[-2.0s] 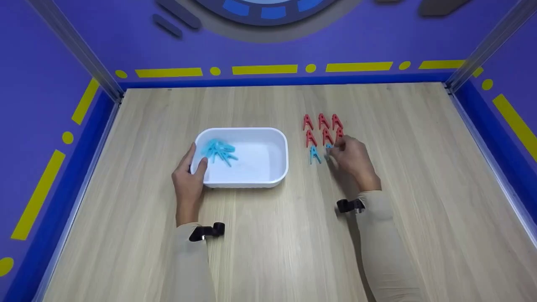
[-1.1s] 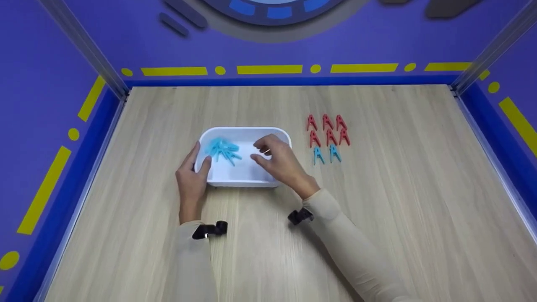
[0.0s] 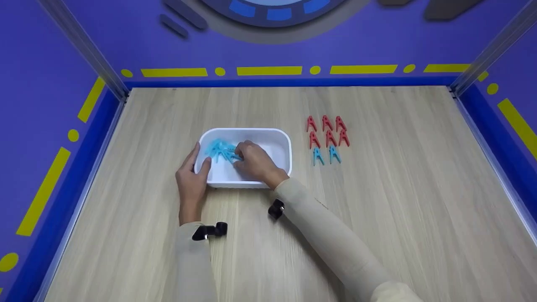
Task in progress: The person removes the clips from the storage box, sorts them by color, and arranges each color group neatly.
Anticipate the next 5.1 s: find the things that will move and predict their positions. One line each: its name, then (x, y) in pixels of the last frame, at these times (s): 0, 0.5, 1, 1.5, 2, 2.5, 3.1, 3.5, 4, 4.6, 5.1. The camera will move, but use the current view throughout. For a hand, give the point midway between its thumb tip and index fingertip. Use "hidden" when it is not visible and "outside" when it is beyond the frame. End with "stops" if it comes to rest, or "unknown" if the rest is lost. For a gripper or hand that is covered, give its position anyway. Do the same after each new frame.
light blue clothespin: (231, 155) (231, 155) (232, 156) (236, 153) (249, 151) (283, 144) (327, 145) (342, 146) (350, 151) stops
right hand: (239, 163) (240, 162) (242, 161) (244, 159) (259, 159) (291, 154) (332, 153) (348, 154) (355, 160) stops

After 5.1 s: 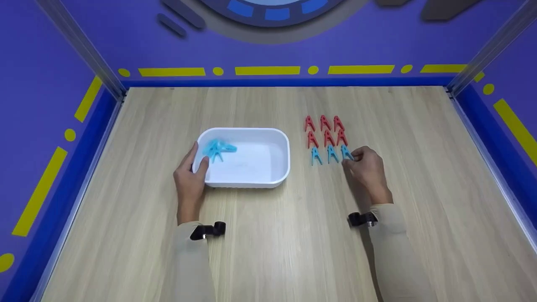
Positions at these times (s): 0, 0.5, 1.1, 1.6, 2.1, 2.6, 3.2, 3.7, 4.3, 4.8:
light blue clothespin: (228, 148) (228, 148) (228, 148) (228, 148) (228, 148) (228, 147) (228, 152) (227, 153) (225, 155) (231, 158)
right hand: (351, 163) (352, 161) (329, 150) (284, 146) (246, 149) (234, 150) (234, 156) (239, 156) (237, 159) (243, 158)

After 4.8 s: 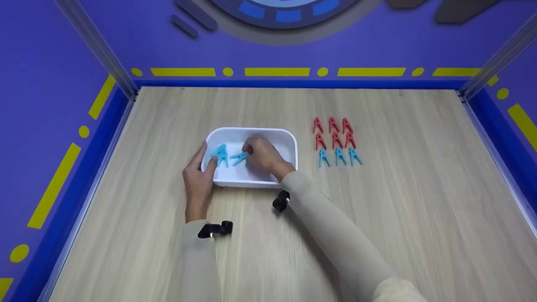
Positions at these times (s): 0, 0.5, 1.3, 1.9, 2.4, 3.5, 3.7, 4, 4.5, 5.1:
light blue clothespin: (239, 158) (241, 159) (236, 161) (240, 154) (242, 153) (299, 149) (311, 153) (323, 163) (327, 174) (327, 175)
right hand: (250, 158) (248, 161) (242, 157) (242, 159) (247, 157) (302, 157) (313, 160) (324, 169) (330, 181) (329, 181)

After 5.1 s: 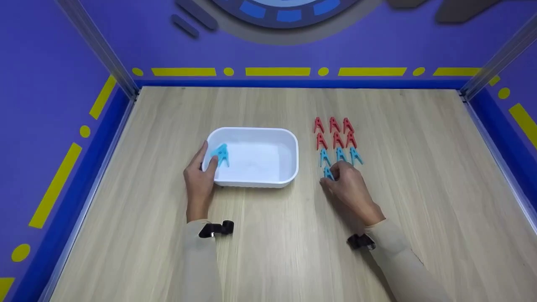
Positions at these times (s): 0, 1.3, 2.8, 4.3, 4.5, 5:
light blue clothespin: (223, 155) (223, 155) (226, 153) (247, 148) (258, 148) (303, 148)
right hand: (330, 180) (265, 158) (238, 160) (253, 155) (265, 156) (308, 156)

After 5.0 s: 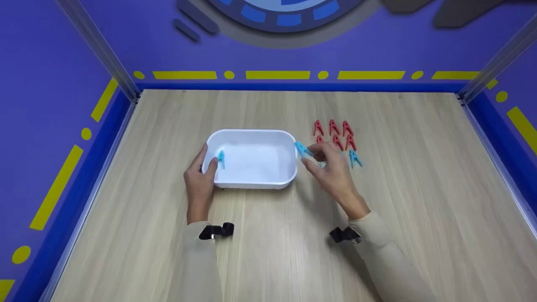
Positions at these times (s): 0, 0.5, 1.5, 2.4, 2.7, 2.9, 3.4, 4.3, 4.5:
light blue clothespin: (303, 150) (337, 162) (348, 178) stops
right hand: (308, 159) (341, 171) (353, 184) (349, 183) (349, 183) (348, 178) (312, 164) (246, 162) (239, 162)

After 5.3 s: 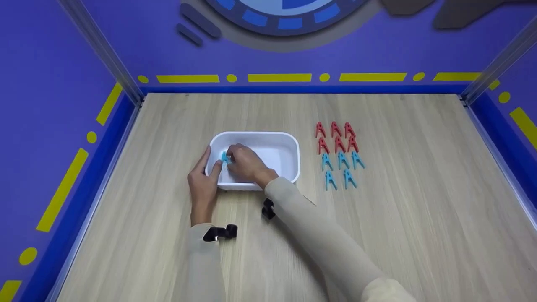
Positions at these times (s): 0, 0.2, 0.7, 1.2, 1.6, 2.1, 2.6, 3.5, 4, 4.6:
light blue clothespin: (225, 159) (224, 161) (227, 163) (232, 159) (242, 159) (265, 160) (303, 158) (350, 165) (361, 170) (365, 174)
right hand: (232, 164) (235, 163) (234, 167) (237, 165) (249, 166) (271, 168) (308, 167) (357, 172) (365, 177) (370, 181)

